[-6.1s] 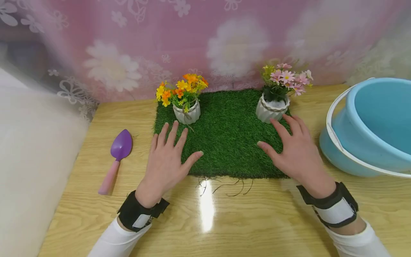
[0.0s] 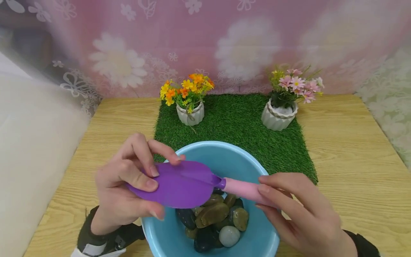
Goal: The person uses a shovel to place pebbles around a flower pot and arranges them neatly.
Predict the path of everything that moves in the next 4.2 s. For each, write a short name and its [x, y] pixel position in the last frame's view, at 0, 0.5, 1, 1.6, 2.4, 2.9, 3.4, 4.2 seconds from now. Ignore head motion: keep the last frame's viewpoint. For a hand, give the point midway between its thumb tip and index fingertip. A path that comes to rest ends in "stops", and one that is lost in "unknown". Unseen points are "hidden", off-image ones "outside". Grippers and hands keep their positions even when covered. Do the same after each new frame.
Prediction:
purple shovel with pink handle: [199, 183] [215, 175] [233, 184] [223, 191] [216, 202] [219, 211] [227, 195] [219, 121]
large tan oblong pebble: [213, 215] [213, 215] [213, 215] [209, 218] [201, 233] [205, 245] [204, 238] [191, 126]
left hand: [159, 199] [188, 190] [154, 196] [153, 189] [154, 188] unknown
right hand: [265, 199] [271, 178] [273, 177] [240, 171] [235, 176] [237, 184] [254, 166] [249, 115]

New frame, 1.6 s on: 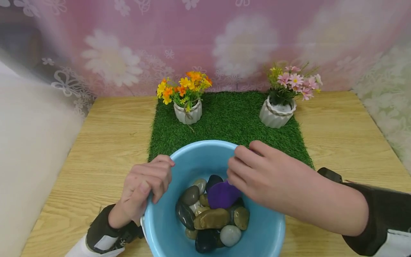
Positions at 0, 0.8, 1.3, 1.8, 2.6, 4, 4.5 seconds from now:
purple shovel with pink handle: [225, 191] [218, 202] [221, 211] [230, 195] [218, 120] [232, 117] [225, 172]
large tan oblong pebble: [211, 219] [203, 234] [207, 246] [207, 240] [190, 125] [176, 129] [176, 129]
right hand: [242, 171] [236, 175] [239, 184] [256, 165] [249, 113] [269, 114] [250, 154]

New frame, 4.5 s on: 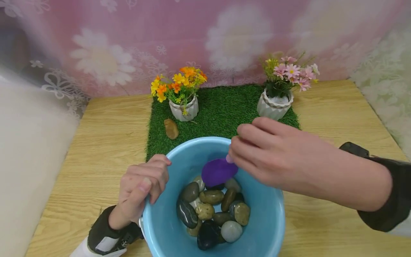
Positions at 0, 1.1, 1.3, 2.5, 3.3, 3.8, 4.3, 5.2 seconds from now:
purple shovel with pink handle: [223, 168] [219, 210] [222, 209] [213, 123] [200, 128] [207, 149] [216, 179] [220, 193]
mottled brown oval pebble: [211, 196] [214, 246] [214, 248] [203, 118] [189, 122] stops
smooth brown oblong pebble: [228, 199] [228, 199] [228, 199] [228, 199] [228, 199] [228, 199] [228, 199] [215, 211]
right hand: [248, 149] [233, 183] [237, 180] [241, 110] [223, 124] unknown

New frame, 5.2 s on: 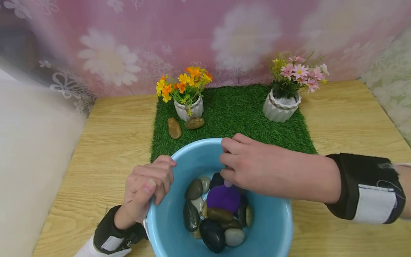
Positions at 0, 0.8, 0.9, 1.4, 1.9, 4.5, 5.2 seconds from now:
purple shovel with pink handle: [225, 196] [222, 212] [221, 212] [217, 208] [223, 140] [230, 198] [230, 212]
smooth brown oblong pebble: [220, 214] [203, 252] [201, 252] [189, 247] [188, 162] [178, 120] [178, 120]
olive-brown rounded pebble: [230, 224] [230, 224] [230, 224] [230, 224] [230, 224] [230, 224] [217, 244]
right hand: [235, 177] [237, 180] [237, 178] [240, 167] [259, 114] [242, 180] [241, 187]

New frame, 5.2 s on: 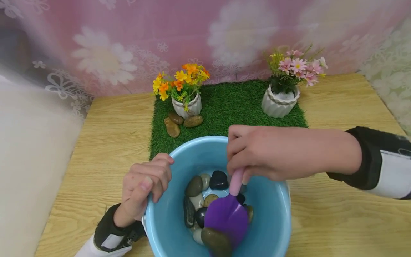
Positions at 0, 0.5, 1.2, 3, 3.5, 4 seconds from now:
purple shovel with pink handle: [229, 209] [222, 198] [230, 106] hidden [220, 193] [225, 206]
olive-brown rounded pebble: [216, 241] [199, 233] [205, 109] stops
large black oval pebble: [202, 216] [202, 216] [202, 216] [202, 216] [202, 216] [221, 235]
right hand: [240, 184] [248, 158] [265, 92] unknown

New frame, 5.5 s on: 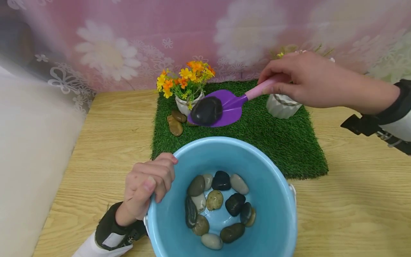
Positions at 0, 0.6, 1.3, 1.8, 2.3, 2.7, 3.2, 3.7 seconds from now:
purple shovel with pink handle: [230, 104] [239, 99] [246, 76] [228, 124] [213, 167] [211, 201] [221, 215] [217, 151]
large black oval pebble: [207, 111] [222, 101] [225, 110] stops
gray-brown smooth pebble: [196, 186] [196, 186] [196, 186] [196, 186] [196, 186] [201, 219] [197, 241] [182, 166]
right hand: [266, 88] [264, 89] [282, 66] unknown

